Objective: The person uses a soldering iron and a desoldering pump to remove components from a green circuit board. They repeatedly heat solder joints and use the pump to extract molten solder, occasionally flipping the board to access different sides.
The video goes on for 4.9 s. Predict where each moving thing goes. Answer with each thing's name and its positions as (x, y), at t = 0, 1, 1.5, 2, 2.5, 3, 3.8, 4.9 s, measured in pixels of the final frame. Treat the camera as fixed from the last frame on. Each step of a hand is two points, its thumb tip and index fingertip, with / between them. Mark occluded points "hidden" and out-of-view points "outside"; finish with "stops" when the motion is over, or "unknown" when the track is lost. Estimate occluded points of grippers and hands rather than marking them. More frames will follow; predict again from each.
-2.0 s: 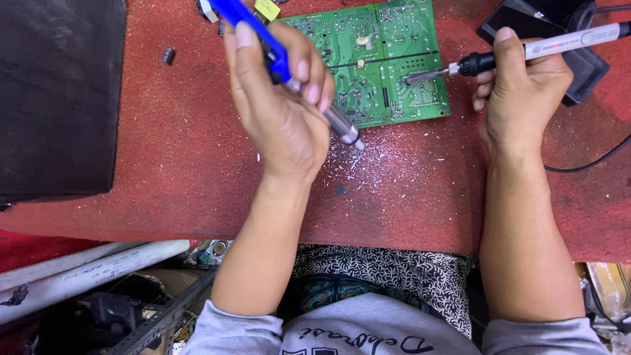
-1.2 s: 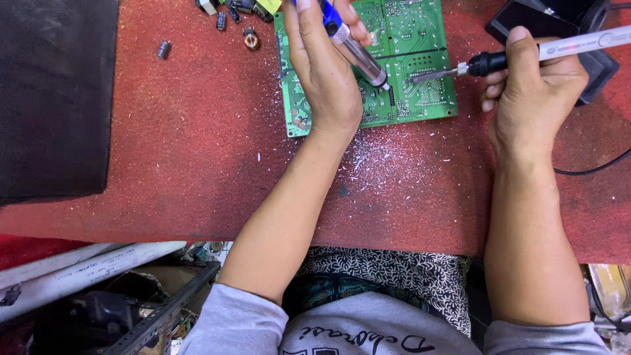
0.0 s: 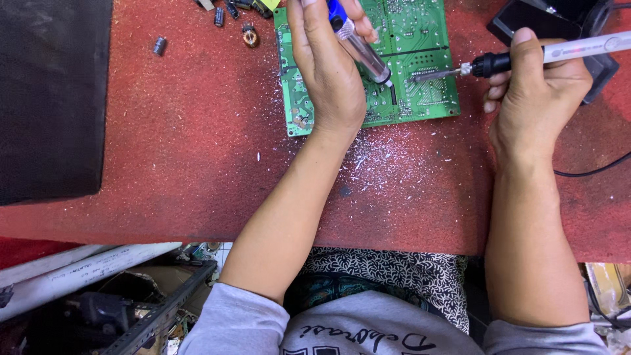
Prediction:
white and black soldering iron: (540, 54) (539, 55) (541, 55) (540, 54) outside (552, 49) (531, 54) (523, 76)
blue and silver desoldering pump: (342, 26) (359, 23) (370, 7) (380, 12) outside (269, 130) (314, 93) (330, 36)
left hand: outside/(337, 2) outside outside outside (480, 11)/outside (176, 94)/(284, 141) (284, 66)/(323, 53) (309, 19)/outside
right hand: (526, 32)/(520, 56) (527, 31)/(520, 56) (526, 31)/(520, 57) (527, 29)/(519, 59) outside/(605, 53) (536, 25)/(528, 52) (511, 33)/(508, 54) (501, 46)/(502, 76)

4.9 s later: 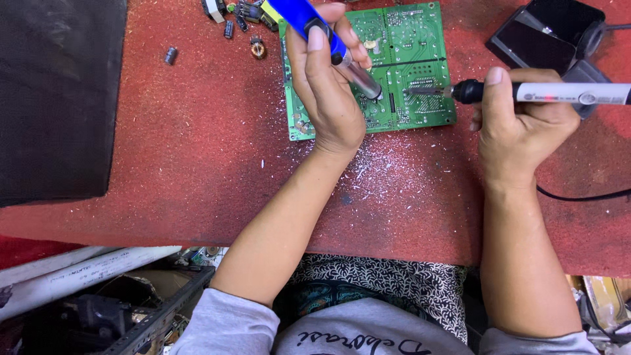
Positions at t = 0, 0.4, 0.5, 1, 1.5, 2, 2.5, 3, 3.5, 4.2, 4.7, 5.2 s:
white and black soldering iron: (519, 92) (513, 99) (512, 101) (530, 87) (528, 84) (531, 83) (530, 84) (530, 80) (530, 77) (530, 79) (583, 72) (569, 68)
blue and silver desoldering pump: (335, 51) (337, 50) (340, 50) (340, 48) (340, 48) (341, 46) (371, 17) (354, 26) (358, 27) (365, 28) (383, 14) (348, 35)
left hand: (316, 35)/(337, 14) (328, 37)/(344, 14) (335, 39)/(347, 14) (338, 38)/(347, 12) (336, 39)/(347, 14) (333, 34)/(345, 15) outside/(371, 3) (331, 0)/outside (338, 2)/(354, 5) (347, 6)/(361, 4) (404, 11)/outside (362, 24)/(364, 7)
right hand: (498, 64)/(499, 91) (491, 72)/(489, 93) (488, 76)/(489, 93) (513, 61)/(509, 84) (513, 58)/(509, 79) (514, 59)/(509, 80) (511, 62)/(509, 79) (507, 61)/(511, 74) (504, 62)/(507, 71) (505, 59)/(504, 81) (569, 47)/(557, 66) (555, 44)/(542, 65)

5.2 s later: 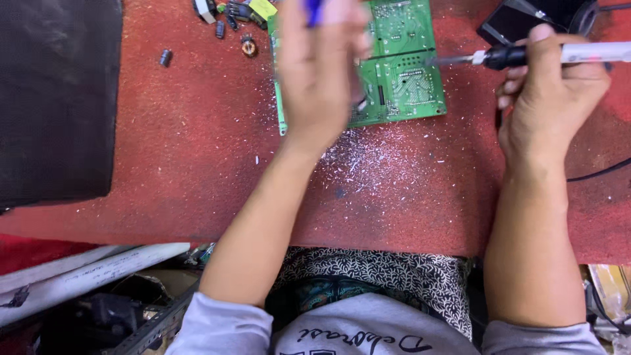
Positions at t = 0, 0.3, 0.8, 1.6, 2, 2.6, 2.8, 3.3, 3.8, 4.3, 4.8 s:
white and black soldering iron: (557, 54) (523, 60) (521, 60) (526, 68) (515, 60) (518, 57) (514, 60) (491, 78) (476, 92) (451, 117) (468, 116)
blue and silver desoldering pump: (325, 30) (264, 113) (277, 99) (307, 78) (330, 80) (287, 67) (296, 73) (300, 73) (275, 149) (317, 161) (322, 161)
green circuit board: (355, 64) (355, 64) (355, 64) (377, 62) (385, 59) (345, 45) (348, 35) (332, 37) (313, 53) (320, 73) (322, 82)
left hand: (337, 19)/(340, 2) (181, 78)/(276, 117) (248, 63)/(220, 16) (364, 64)/(338, 74) (389, 69)/(364, 74) (342, 30)/(332, 14) (393, 65)/outside (380, 66)/outside (318, 131)/(251, 87) (316, 111)/(326, 120) (332, 123)/(324, 135)
right hand: (542, 30)/(530, 52) (502, 39)/(499, 56) (499, 40)/(497, 58) (421, 103)/(566, 8) (391, 78)/(567, 4) (437, 69)/(543, 6) (440, 61)/(534, 9) (422, 84)/(498, 33) (410, 109)/(474, 55) (397, 130)/(431, 79) (411, 146)/(447, 85)

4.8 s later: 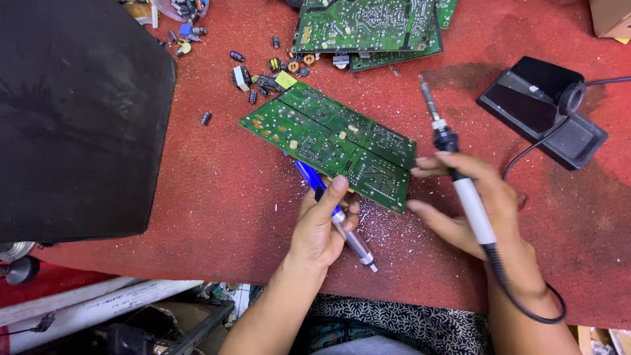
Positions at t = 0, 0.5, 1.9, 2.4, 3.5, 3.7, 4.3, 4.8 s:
white and black soldering iron: (464, 183) (540, 188) (524, 139) (517, 144) (508, 156) (503, 163) (497, 173) (499, 175)
blue and silver desoldering pump: (335, 213) (336, 221) (362, 196) stops
green circuit board: (337, 143) (340, 147) (352, 124) stops
left hand: (345, 181)/(337, 189) (352, 196)/(338, 201) (381, 166)/(374, 160) (382, 166)/(372, 160) (383, 166)/(373, 157) (384, 166)/(376, 159) (385, 166)/(381, 157) (384, 165)/(381, 158)
right hand: (415, 205)/(444, 157) (536, 169)/(493, 163) (512, 114)/(486, 129) (502, 120)/(483, 134) (488, 129)/(476, 143) (486, 137)/(475, 153) (482, 144)/(463, 169) (480, 147)/(464, 166)

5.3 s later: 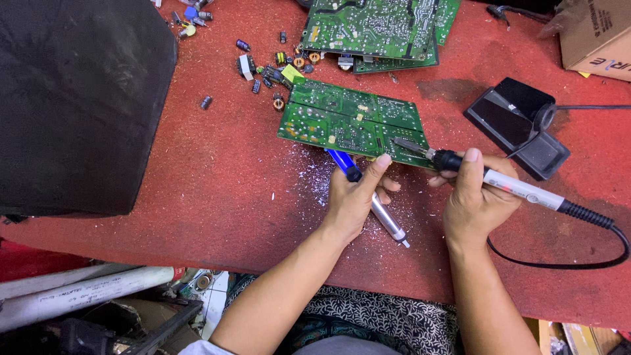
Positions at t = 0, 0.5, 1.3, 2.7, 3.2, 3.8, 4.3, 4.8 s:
white and black soldering iron: (488, 177) (495, 173) (498, 139) (503, 155) (499, 158) (496, 164) stops
right hand: (474, 150)/(457, 166) (486, 151)/(472, 156) (478, 116)/(474, 139) (486, 132)/(477, 149) (484, 133)/(474, 150) (481, 139)/(473, 157) stops

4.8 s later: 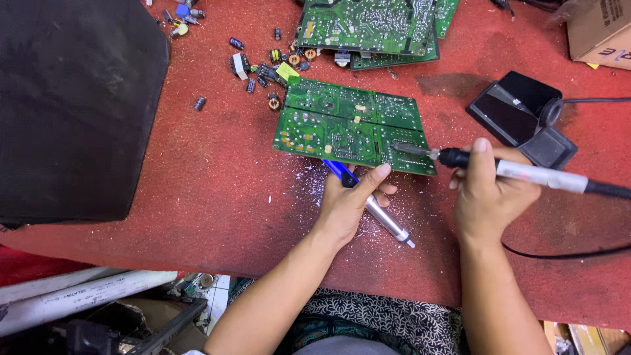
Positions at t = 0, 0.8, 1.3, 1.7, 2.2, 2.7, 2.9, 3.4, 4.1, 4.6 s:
white and black soldering iron: (499, 168) (506, 153) (507, 138) (506, 137) (507, 145) (508, 145) (509, 145) (503, 146) (508, 146) (502, 161)
right hand: (483, 140)/(474, 155) (492, 126)/(481, 149) (486, 118)/(484, 143) (484, 117)/(484, 146) (489, 122)/(482, 146) (493, 122)/(477, 140) (492, 122)/(477, 140) (489, 123)/(473, 142) (494, 123)/(477, 142) (489, 136)/(477, 157)

